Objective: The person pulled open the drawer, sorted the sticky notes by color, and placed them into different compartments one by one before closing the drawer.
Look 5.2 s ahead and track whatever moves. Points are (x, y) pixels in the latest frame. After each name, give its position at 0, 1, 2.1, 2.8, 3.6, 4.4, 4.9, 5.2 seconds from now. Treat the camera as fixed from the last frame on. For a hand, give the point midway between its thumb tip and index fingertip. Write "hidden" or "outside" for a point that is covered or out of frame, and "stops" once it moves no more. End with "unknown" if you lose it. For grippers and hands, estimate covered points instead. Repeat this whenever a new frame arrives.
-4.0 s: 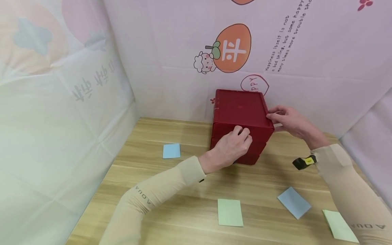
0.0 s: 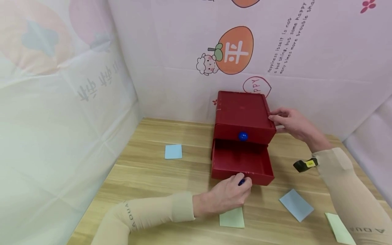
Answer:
left hand: (249, 187) (251, 186) (203, 132) (187, 137) (183, 146) (181, 149) stops

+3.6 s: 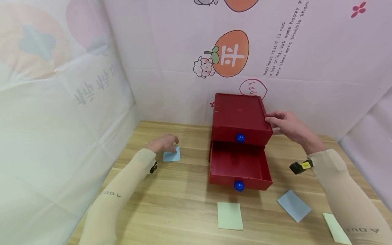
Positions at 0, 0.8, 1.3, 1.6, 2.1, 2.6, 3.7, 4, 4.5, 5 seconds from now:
blue sticky note pad: (171, 154) (172, 155) (172, 155) (172, 157) (172, 156) (179, 147) (226, 154) (229, 165) (223, 169) (223, 169)
left hand: (181, 148) (178, 151) (178, 150) (176, 149) (176, 147) (184, 138) (230, 144) (236, 156) (230, 162) (231, 163)

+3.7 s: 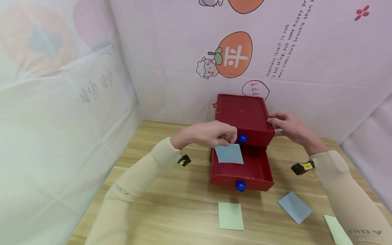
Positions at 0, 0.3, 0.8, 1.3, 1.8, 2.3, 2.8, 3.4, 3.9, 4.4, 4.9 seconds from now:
blue sticky note pad: (229, 154) (232, 165) (225, 169) stops
left hand: (233, 144) (238, 156) (232, 162) (233, 163) (233, 154) (231, 136) (221, 112) (218, 108) (221, 109) (222, 110) (225, 112)
right hand: (271, 119) (271, 119) (271, 119) (270, 119) (270, 119) (270, 118) (275, 129) (284, 155) (288, 175) (292, 188) (294, 193)

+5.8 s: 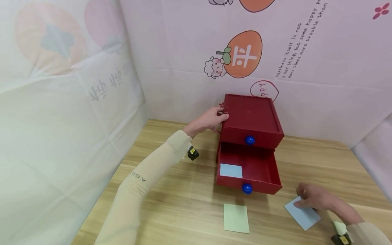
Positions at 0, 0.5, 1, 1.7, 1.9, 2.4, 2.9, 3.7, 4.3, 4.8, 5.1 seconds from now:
blue sticky note pad: (303, 213) (302, 213) (303, 208) (301, 181) (302, 173) (300, 160) (290, 156) (266, 163) (258, 169) (255, 172) (255, 172)
right hand: (300, 200) (301, 199) (308, 195) (312, 175) (315, 166) (314, 155) (305, 152) (276, 157) (268, 161) (271, 159) (272, 158)

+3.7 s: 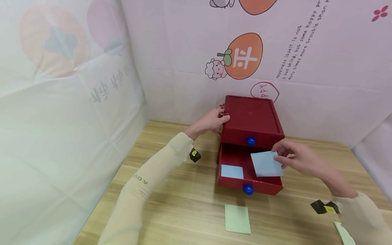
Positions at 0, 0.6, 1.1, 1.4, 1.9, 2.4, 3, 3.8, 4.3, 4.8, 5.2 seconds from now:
blue sticky note pad: (267, 164) (259, 171) stops
right hand: (277, 158) (269, 161) (272, 159) (272, 159) (265, 169) (255, 185) (247, 198) (246, 201) (247, 198) (248, 196) (248, 187)

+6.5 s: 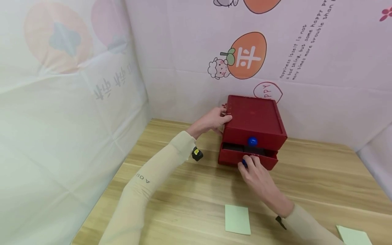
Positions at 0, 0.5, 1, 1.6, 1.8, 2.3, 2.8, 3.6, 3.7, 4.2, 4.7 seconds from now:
right hand: (248, 166) (247, 161) (248, 158) (247, 160) (246, 160) (240, 168) (237, 176) (251, 167) (250, 168) (248, 165) (247, 164)

